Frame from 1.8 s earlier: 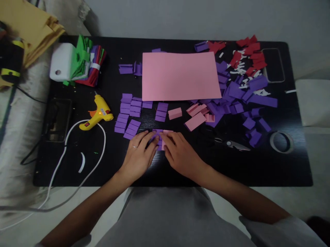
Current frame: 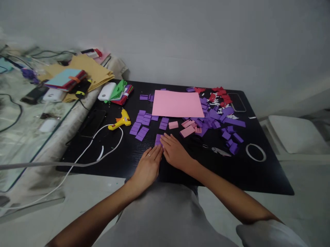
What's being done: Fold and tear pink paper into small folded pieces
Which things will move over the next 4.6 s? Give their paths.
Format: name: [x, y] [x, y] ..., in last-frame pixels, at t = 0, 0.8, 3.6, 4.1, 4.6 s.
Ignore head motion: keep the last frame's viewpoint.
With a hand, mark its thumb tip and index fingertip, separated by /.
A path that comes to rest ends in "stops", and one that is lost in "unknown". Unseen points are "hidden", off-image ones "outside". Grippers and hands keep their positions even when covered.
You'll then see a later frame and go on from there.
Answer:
black smartphone: [94, 123] [94, 123] hidden [97, 114] [97, 118]
right hand: [164, 148]/[157, 140] [147, 121]/[158, 130] unknown

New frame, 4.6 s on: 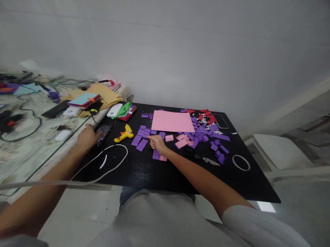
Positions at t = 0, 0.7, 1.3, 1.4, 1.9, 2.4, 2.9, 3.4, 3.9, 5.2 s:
left hand: [103, 131]/[93, 128] [135, 150]/[120, 157] [113, 158]/[104, 171] [117, 158]/[107, 170] [120, 159]/[114, 169] [93, 134]/[92, 136] [96, 133]/[94, 133] [94, 133]/[91, 133] [89, 136]/[82, 135] [111, 136]/[96, 133]
right hand: [146, 135]/[145, 135] [146, 135]/[145, 136] [144, 136]/[155, 142] [144, 136]/[154, 143] [146, 135]/[146, 140] [144, 136]/[155, 142] [146, 134]/[150, 142] [144, 137]/[155, 142] stops

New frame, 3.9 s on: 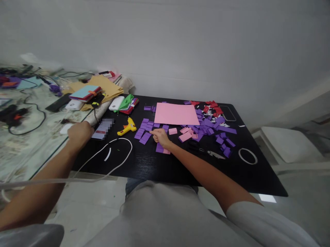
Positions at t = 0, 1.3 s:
black smartphone: [103, 128] [109, 123]
left hand: [92, 129]/[86, 129] [113, 130]/[99, 126]

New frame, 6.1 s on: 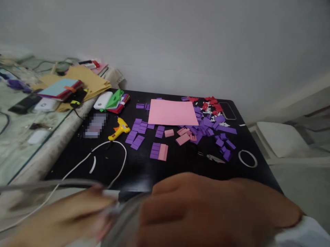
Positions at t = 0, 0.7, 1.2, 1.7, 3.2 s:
yellow hot glue gun: [121, 128] [121, 128] [121, 128] [121, 128] [128, 123]
long translucent glue stick: hidden hidden [207, 186] [230, 176] [184, 171]
right hand: outside [147, 155]/[150, 159] [213, 133]/[209, 141] [228, 127]/[223, 134] [159, 137]/[156, 142]

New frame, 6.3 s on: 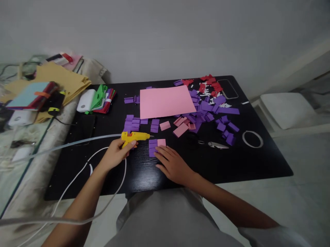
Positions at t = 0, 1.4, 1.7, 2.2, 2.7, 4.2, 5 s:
yellow hot glue gun: [134, 137] [139, 142] [139, 144] [139, 144] [139, 141] [155, 140] [151, 133]
long translucent glue stick: [70, 144] [84, 136] [83, 138] [85, 136] [85, 135] [100, 132] [95, 131]
left hand: [137, 142]/[136, 147] [141, 147]/[135, 153] [141, 148]/[133, 155] [141, 148]/[133, 155] [141, 145]/[129, 154] [157, 145]/[145, 152] [153, 137]/[145, 142]
right hand: [156, 166]/[152, 154] [164, 157]/[159, 148] [166, 158]/[157, 150] [165, 158]/[157, 150] [165, 159]/[157, 150] [164, 163]/[160, 151] [164, 163]/[160, 151]

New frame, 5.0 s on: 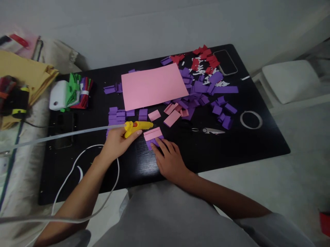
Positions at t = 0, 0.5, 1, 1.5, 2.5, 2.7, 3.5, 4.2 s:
yellow hot glue gun: [137, 126] [84, 115] [93, 106] [98, 105] stops
long translucent glue stick: [67, 134] [34, 135] [47, 134] [56, 137] [59, 136] stops
purple folded paper piece: [113, 114] [113, 114] [113, 114] [113, 114] [109, 126] [128, 132] [149, 140] [151, 140]
left hand: [140, 131]/[133, 137] [85, 118]/[90, 133] [91, 107]/[100, 116] [101, 111]/[99, 115] [112, 129]/[111, 115] [130, 134]/[133, 128] [152, 136]/[146, 133] [151, 136]/[144, 133]

